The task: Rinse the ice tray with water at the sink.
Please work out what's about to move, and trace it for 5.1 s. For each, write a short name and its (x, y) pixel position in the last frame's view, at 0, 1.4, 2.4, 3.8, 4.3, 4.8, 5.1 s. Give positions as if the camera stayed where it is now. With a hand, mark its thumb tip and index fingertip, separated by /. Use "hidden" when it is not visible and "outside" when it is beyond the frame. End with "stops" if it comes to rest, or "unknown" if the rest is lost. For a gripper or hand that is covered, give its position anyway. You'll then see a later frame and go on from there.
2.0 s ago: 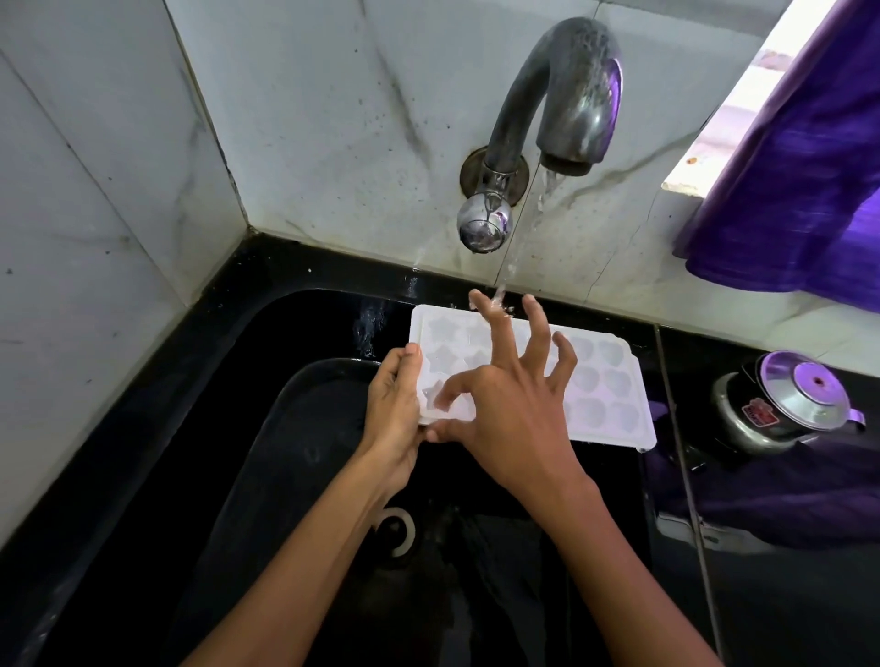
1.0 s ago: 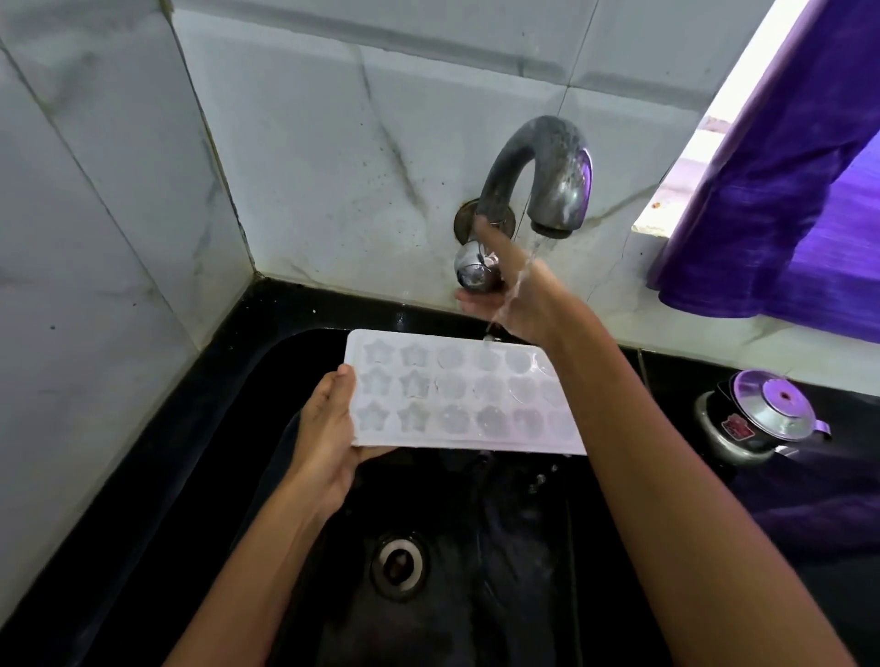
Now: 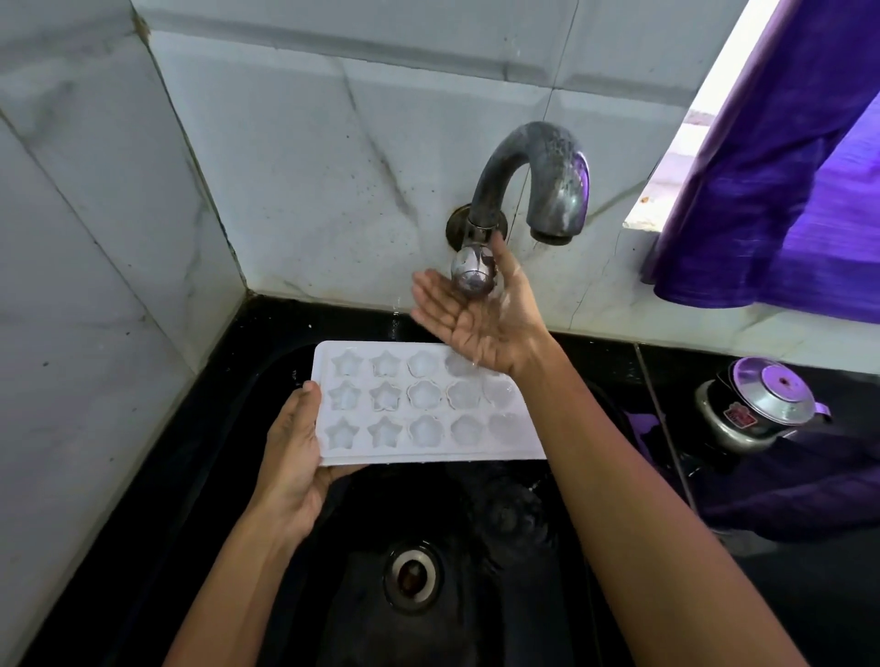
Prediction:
white ice tray: (435, 402) (452, 565) outside outside outside outside outside
left hand: (313, 377)/(343, 374) (317, 544)/(349, 536) (293, 648)/(321, 651) outside outside outside outside
right hand: (482, 239)/(423, 274) (581, 574)/(570, 536) outside outside outside outside outside

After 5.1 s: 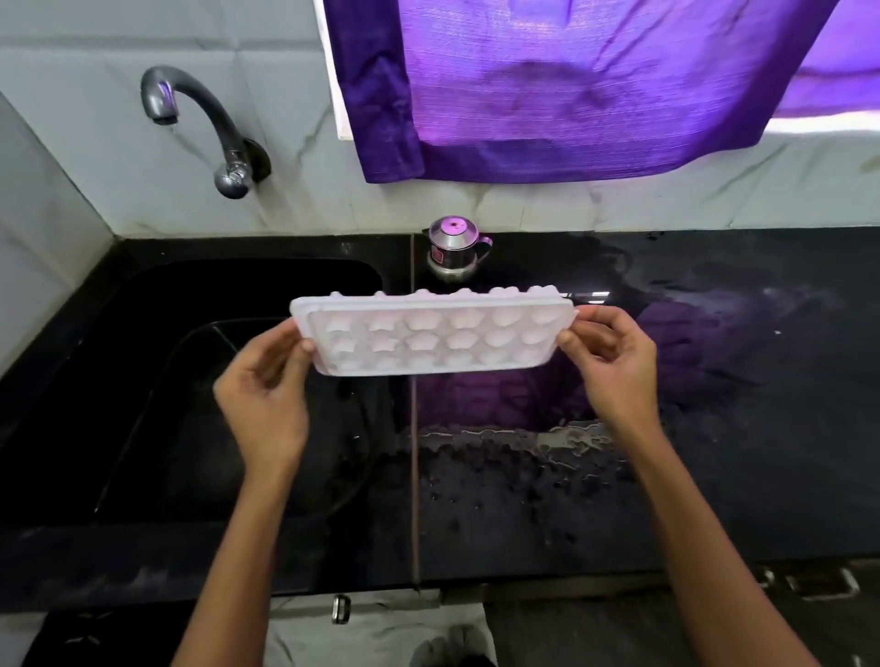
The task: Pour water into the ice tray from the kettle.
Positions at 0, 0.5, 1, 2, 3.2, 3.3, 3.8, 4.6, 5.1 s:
white ice tray: (433, 331) (522, 388) (518, 387) stops
small steel kettle with lid: (452, 248) (452, 248) (452, 248) (453, 247) (549, 268) (574, 275) (654, 333) (650, 343) (657, 337)
left hand: (310, 341)/(297, 316) (433, 393)/(429, 371) (430, 389)/(419, 373) (467, 244)/(437, 243) (567, 276)/(536, 252) (591, 283)/(560, 261) (668, 336)/(646, 329) (647, 348)/(640, 343) (658, 336)/(644, 331)
right hand: (558, 333)/(573, 315) (600, 384)/(599, 367) (592, 384)/(591, 369) (476, 232)/(484, 234) (582, 256)/(581, 282) (609, 267)/(608, 284) (690, 320)/(693, 331) (674, 322)/(681, 334) (684, 320)/(692, 329)

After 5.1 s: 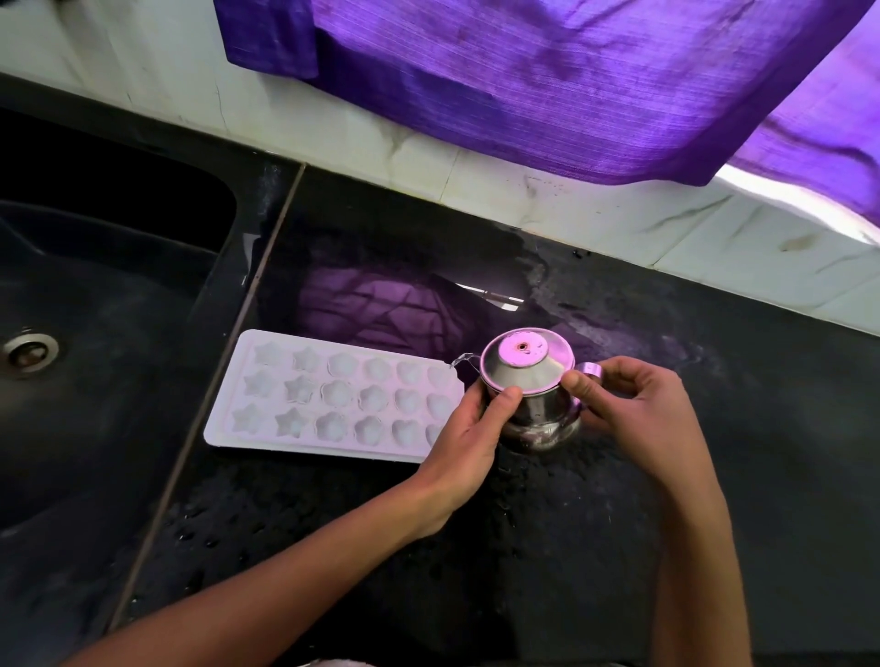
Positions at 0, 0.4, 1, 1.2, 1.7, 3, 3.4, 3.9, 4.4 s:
small steel kettle with lid: (531, 385) (527, 383) (529, 419) (532, 417) (540, 413) (539, 451) (549, 442) (545, 412) (501, 375)
left hand: (529, 389)/(523, 370) (516, 392)/(515, 358) (510, 423)/(515, 392) (517, 428)/(521, 392) (524, 424)/(513, 382) (530, 467)/(504, 417) (540, 465)/(503, 410) (541, 444)/(492, 381) (483, 392)/(466, 352)
right hand: (563, 378)/(572, 387) (564, 386)/(565, 389) (555, 409)/(570, 421) (560, 410)/(574, 419) (570, 405)/(584, 411) (573, 441)/(586, 449) (589, 445)/(596, 442) (606, 420)/(595, 415) (530, 362)/(544, 370)

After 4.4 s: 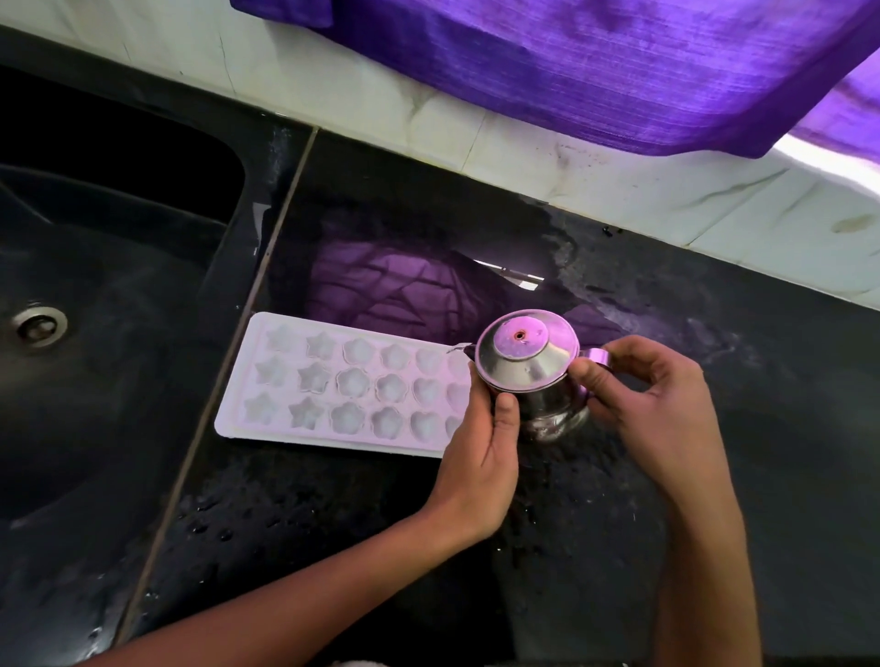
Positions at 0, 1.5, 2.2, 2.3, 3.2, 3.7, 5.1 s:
small steel kettle with lid: (532, 371) (530, 392) (545, 397) (546, 395) (542, 420) (548, 423) (499, 351)
left hand: (512, 390)/(492, 342) (521, 420)/(498, 364) (539, 434)/(511, 364) (544, 435)/(512, 359) (557, 497)/(491, 399) (558, 497)/(496, 400) (501, 405)/(458, 334)
right hand: (566, 359)/(581, 369) (559, 378)/(576, 385) (580, 387)/(595, 388) (585, 387)/(598, 390) (587, 398)/(596, 393) (598, 408)/(604, 401) (546, 318)/(541, 312)

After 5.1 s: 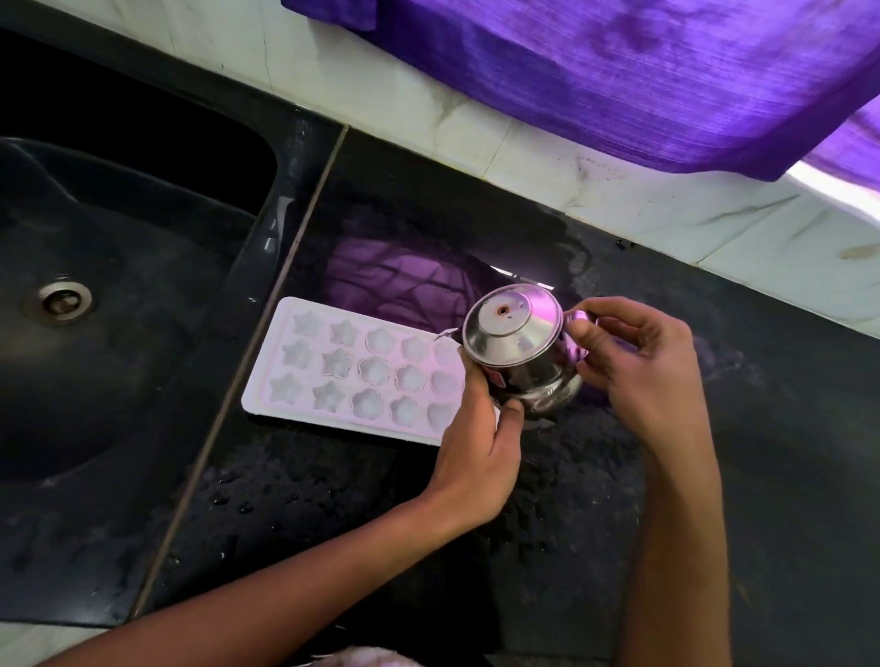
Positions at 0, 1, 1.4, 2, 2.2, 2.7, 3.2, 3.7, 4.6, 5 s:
small steel kettle with lid: (521, 345) (525, 339) (521, 366) (526, 370) (527, 371) (525, 365) (524, 399) (523, 400) (524, 379) (483, 352)
left hand: (518, 399)/(479, 328) (525, 402)/(472, 321) (533, 432)/(472, 348) (538, 437)/(489, 355) (540, 438)/(486, 351) (557, 443)/(475, 348) (566, 486)/(495, 383) (565, 489)/(491, 384) (556, 460)/(471, 355) (499, 414)/(433, 334)
right hand: (569, 316)/(566, 309) (584, 320)/(582, 308) (568, 333)/(565, 327) (571, 336)/(571, 327) (572, 335)/(574, 326) (588, 339)/(581, 334) (571, 355)/(568, 357) (567, 355)/(562, 350) (588, 345)/(585, 341) (537, 320)/(532, 312)

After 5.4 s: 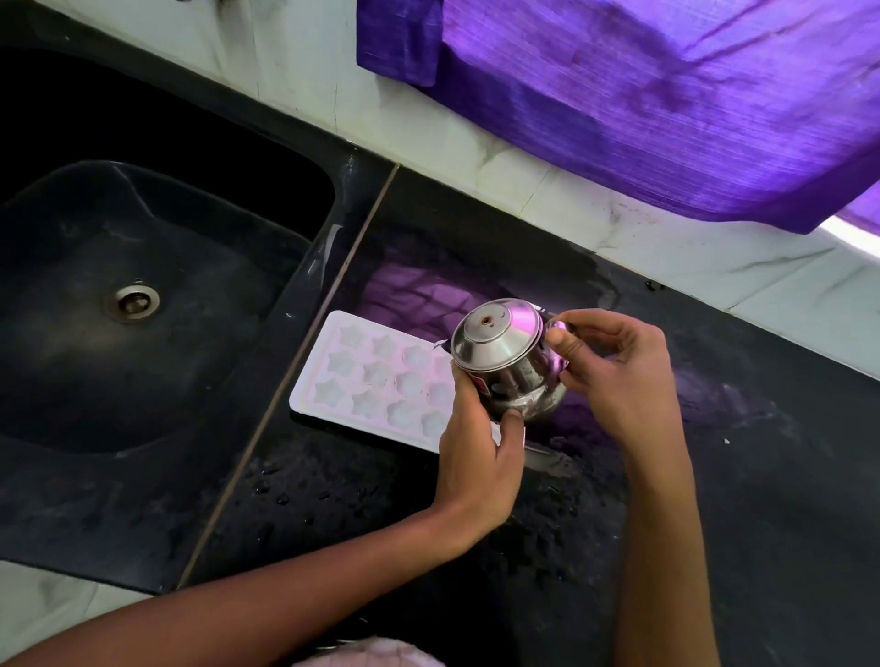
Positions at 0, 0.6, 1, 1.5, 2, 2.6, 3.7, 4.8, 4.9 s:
small steel kettle with lid: (507, 358) (511, 350) (514, 343) (510, 345) (511, 343) (510, 369) (512, 366) (513, 387) (514, 387)
left hand: (512, 412)/(475, 342) (516, 403)/(480, 336) (518, 396)/(487, 316) (518, 401)/(484, 322) (530, 403)/(471, 323) (538, 434)/(482, 354) (544, 441)/(468, 347) (562, 478)/(488, 370) (561, 476)/(486, 369)
right hand: (544, 326)/(547, 316) (550, 322)/(550, 312) (566, 320)/(558, 310) (556, 314)/(549, 305) (572, 318)/(562, 309) (550, 330)/(546, 322) (571, 332)/(556, 327) (560, 340)/(549, 338) (561, 340)/(550, 337)

